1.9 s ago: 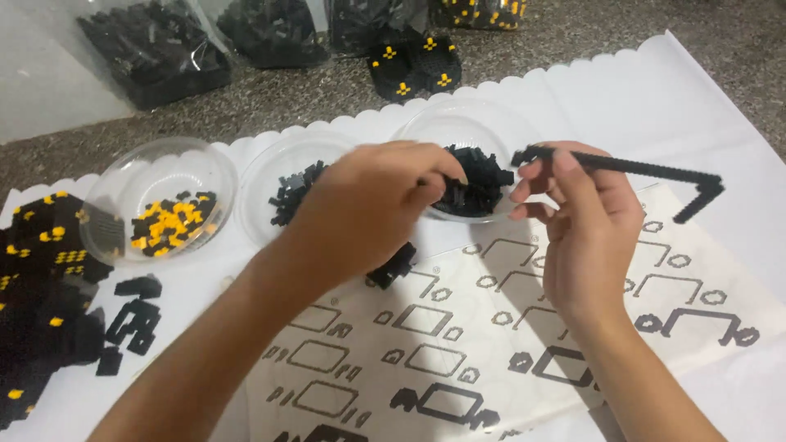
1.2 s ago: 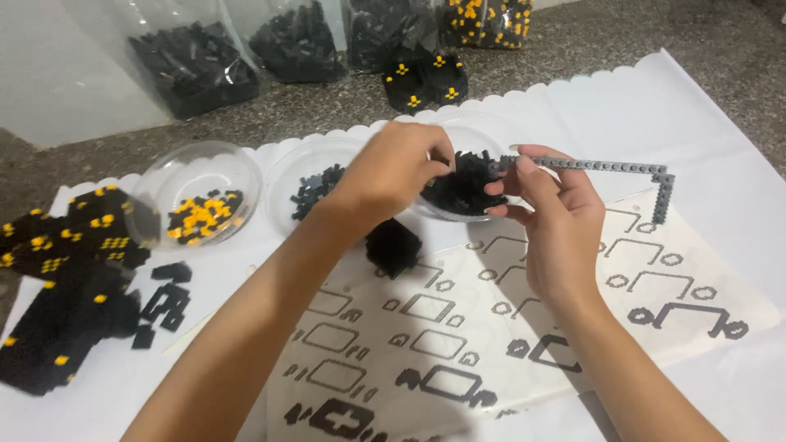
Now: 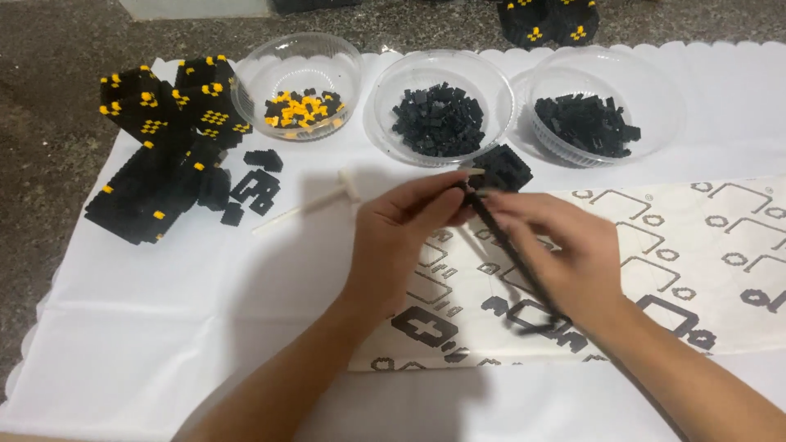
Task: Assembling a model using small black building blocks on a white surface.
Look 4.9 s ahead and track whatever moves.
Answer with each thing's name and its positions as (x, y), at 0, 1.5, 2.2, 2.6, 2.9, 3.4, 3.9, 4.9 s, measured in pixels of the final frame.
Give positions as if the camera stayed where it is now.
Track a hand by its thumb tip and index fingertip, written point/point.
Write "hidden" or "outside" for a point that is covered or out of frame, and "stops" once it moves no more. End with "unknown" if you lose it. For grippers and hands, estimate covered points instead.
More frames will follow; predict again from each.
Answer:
U-shaped black block frame: (513, 255) (534, 266) (534, 268) (535, 268) (534, 267) (531, 269) (530, 270) (519, 262)
small black building block: (462, 188) (479, 210) (479, 210) (479, 210) (479, 209) (479, 210) (479, 214) hidden
left hand: (458, 201)/(460, 173) (478, 224)/(444, 211) (476, 224)/(448, 206) (478, 223)/(449, 204) (478, 223)/(449, 204) (476, 223)/(449, 200) (472, 225)/(450, 195) (303, 215)/(313, 189)
right hand: (501, 225)/(491, 203) (529, 225)/(513, 229) (529, 227)/(508, 227) (527, 228)/(509, 229) (527, 230)/(505, 230) (525, 229)/(504, 229) (524, 233)/(510, 228) (485, 262)/(484, 260)

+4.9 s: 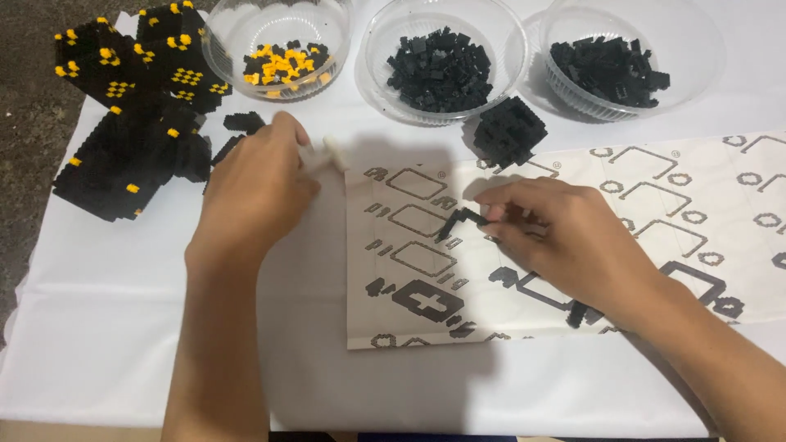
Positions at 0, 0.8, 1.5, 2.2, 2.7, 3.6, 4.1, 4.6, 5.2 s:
U-shaped black block frame: (531, 228) (526, 208) (526, 207) (525, 208) (515, 208) (492, 214) (483, 209) (490, 150) (493, 83)
small white plastic mallet: (312, 161) (408, 221) (430, 181) (448, 192) (472, 191) (474, 194) (333, 148) (324, 167) (324, 167)
left hand: (289, 184)/(299, 154) (405, 213)/(414, 226) (413, 184)/(425, 183) (431, 194)/(429, 209) (461, 189)/(447, 214) (470, 196)/(474, 207) (342, 158)/(342, 144) (412, 160)/(425, 138) (384, 115)/(401, 96)
right hand: (492, 230)/(492, 228) (493, 208)/(481, 198) (492, 208)/(481, 197) (561, 212)/(556, 212) (555, 204)/(542, 214) (556, 216)/(550, 213) (544, 210)/(542, 207) (563, 147)/(583, 146) (583, 124)/(595, 84)

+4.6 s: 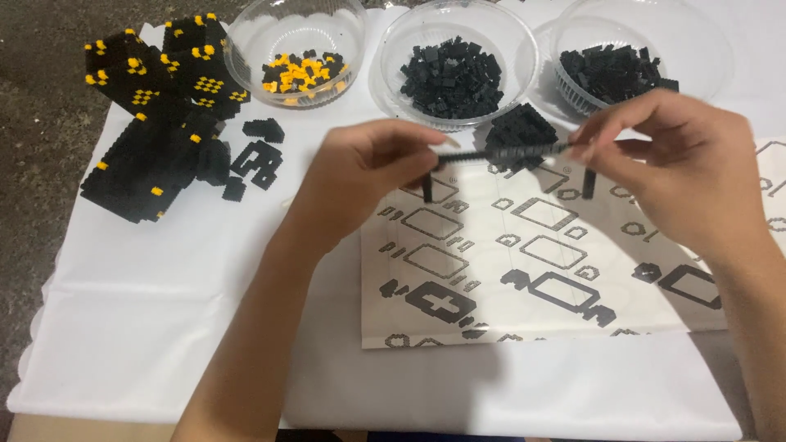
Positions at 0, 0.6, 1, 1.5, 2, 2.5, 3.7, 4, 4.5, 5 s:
U-shaped black block frame: (506, 153) (510, 89) (517, 86) (656, 136) outside outside (734, 93) (678, 131) (688, 143) (692, 147)
small black building block: hidden hidden hidden hidden hidden hidden (540, 142) (539, 152) (559, 172) (556, 171)
left hand: (430, 163)/(442, 142) (406, 119)/(421, 102) (413, 118)/(435, 109) (533, 187)/(524, 155) (642, 43)/(635, 60) (624, 71)/(637, 80) (527, 158)/(532, 128) (543, 185)/(537, 142) (554, 190)/(518, 169) (552, 188)/(516, 170)
right hand: (577, 150)/(597, 149) (597, 128)/(608, 90) (613, 119)/(627, 88) (546, 191)/(547, 202) (778, 16)/(736, 32) outside/(777, 27) (652, 89)/(627, 72) (592, 132)/(584, 104) (592, 133)/(576, 136) (592, 135)/(584, 123)

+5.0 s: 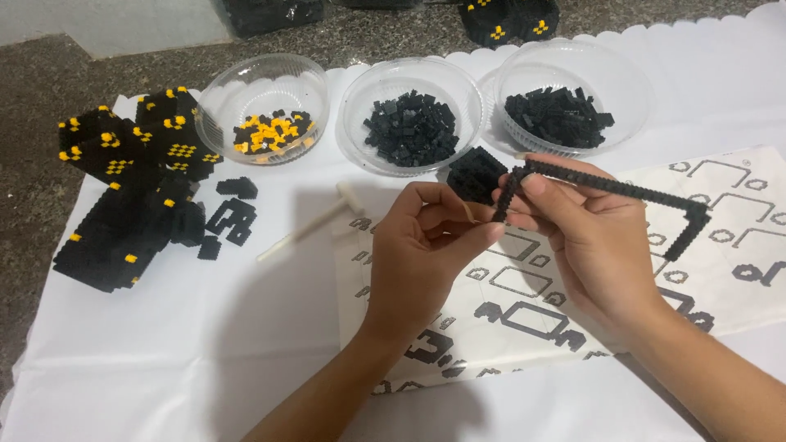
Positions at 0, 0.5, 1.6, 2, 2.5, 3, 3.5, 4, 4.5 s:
U-shaped black block frame: (614, 187) (613, 188) (612, 193) (545, 213) (478, 241) (474, 223) (489, 223) stops
small white plastic mallet: (309, 226) (309, 226) (309, 226) (309, 226) (313, 216) (331, 176) (379, 261) stops
left hand: (497, 233)/(463, 218) (498, 231)/(464, 218) (492, 233)/(458, 216) (364, 181)/(364, 158) (295, 220)/(307, 201) (319, 181)/(337, 184) (366, 267)/(369, 267) (370, 265)/(368, 269) (371, 259)/(364, 271)
right hand: (529, 180)/(522, 169) (528, 179)/(518, 177) (523, 187)/(518, 177) (471, 238)/(456, 216) (449, 272)/(429, 262) (460, 273)/(435, 266) (446, 278)/(422, 250) (451, 279)/(424, 247) (448, 281)/(427, 256)

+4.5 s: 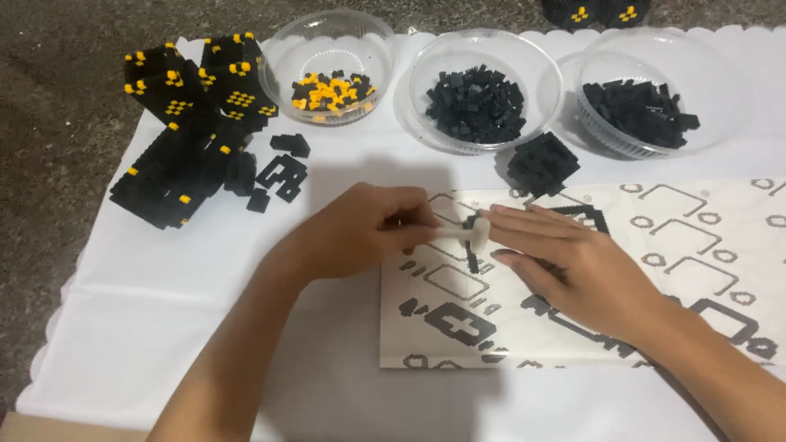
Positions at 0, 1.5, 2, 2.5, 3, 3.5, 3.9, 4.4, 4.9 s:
U-shaped black block frame: (553, 210) (532, 216) (532, 215) (535, 219) (532, 219) stops
small white plastic mallet: (442, 232) (441, 205) (415, 156) (436, 208) (434, 232) (435, 226) (431, 237) (420, 177) (375, 148)
left hand: (430, 232)/(421, 243) (429, 211)/(425, 218) (405, 163)/(400, 182) (427, 208)/(405, 229) (424, 235)/(420, 240) (423, 230)/(421, 237) (419, 240)/(416, 247) (413, 187)/(420, 185) (372, 154)/(372, 154)
right hand: (505, 266)/(485, 237) (561, 220)/(543, 214) (632, 202)/(627, 211) (585, 226)/(611, 230) (584, 227)/(610, 228) (586, 225)/(610, 225) (583, 226)/(610, 229) (586, 227)/(606, 231) (584, 229)/(601, 226)

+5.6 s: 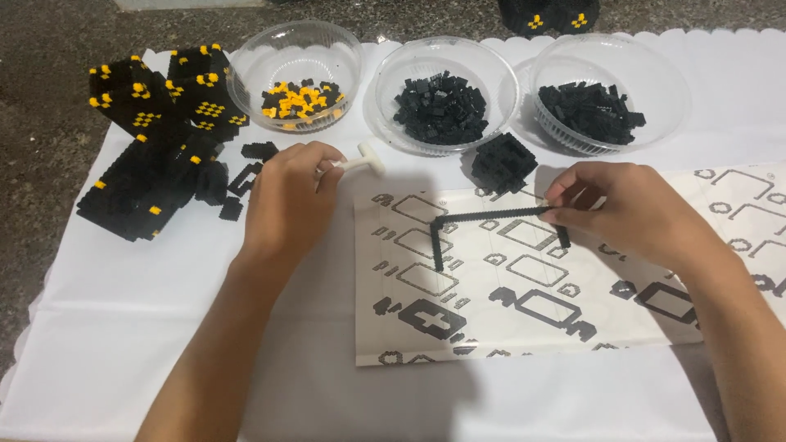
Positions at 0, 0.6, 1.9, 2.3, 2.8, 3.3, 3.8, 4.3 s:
U-shaped black block frame: (494, 214) (487, 215) (634, 164) outside outside outside outside outside
small black building block: hidden hidden hidden hidden hidden (597, 54) (660, 84) (600, 52)
left hand: (328, 173)/(336, 164) (421, 220)/(427, 211) (515, 190)/(501, 173) (682, 16)/(686, 12) (584, 84)/(603, 92) (591, 57)/(621, 60) (646, 97)/(656, 51) (600, 67)/(619, 41)
right hand: (548, 215)/(552, 215) (556, 212)/(545, 190) (532, 204)/(550, 241) (772, 56)/(740, 61) (761, 74)/(745, 67) (755, 64)/(738, 55) (690, 87)/(674, 86) (693, 82)/(676, 81)

